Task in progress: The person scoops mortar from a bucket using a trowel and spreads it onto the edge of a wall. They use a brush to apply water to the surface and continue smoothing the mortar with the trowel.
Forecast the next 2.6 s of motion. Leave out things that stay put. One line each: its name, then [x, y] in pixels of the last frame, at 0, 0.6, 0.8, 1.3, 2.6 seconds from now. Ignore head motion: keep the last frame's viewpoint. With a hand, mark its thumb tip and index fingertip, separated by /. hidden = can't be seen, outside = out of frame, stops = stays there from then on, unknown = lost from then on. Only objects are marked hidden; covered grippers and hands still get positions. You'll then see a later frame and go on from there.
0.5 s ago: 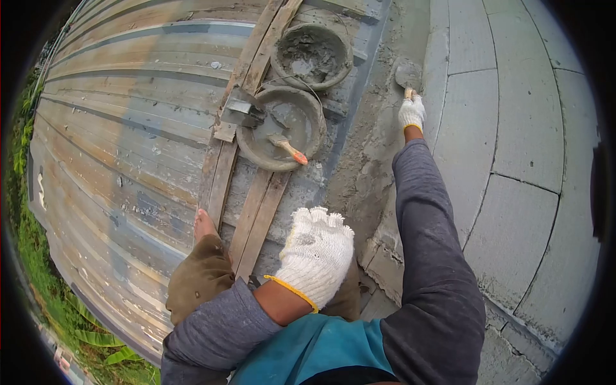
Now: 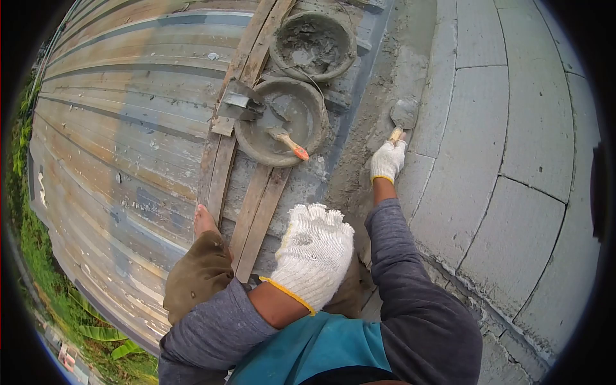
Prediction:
round-bladed trowel with wooden handle: [402, 120] [415, 74] [412, 88] [384, 179] [383, 159]
left hand: [334, 245]/[332, 232] [332, 248]/[334, 232] [340, 250]/[341, 237] [360, 275]/[361, 261] [276, 251]/[256, 231]
right hand: [393, 134]/[405, 128] [413, 77]/[403, 78] [411, 95]/[398, 96] [377, 190]/[389, 183] [382, 181]/[388, 175]

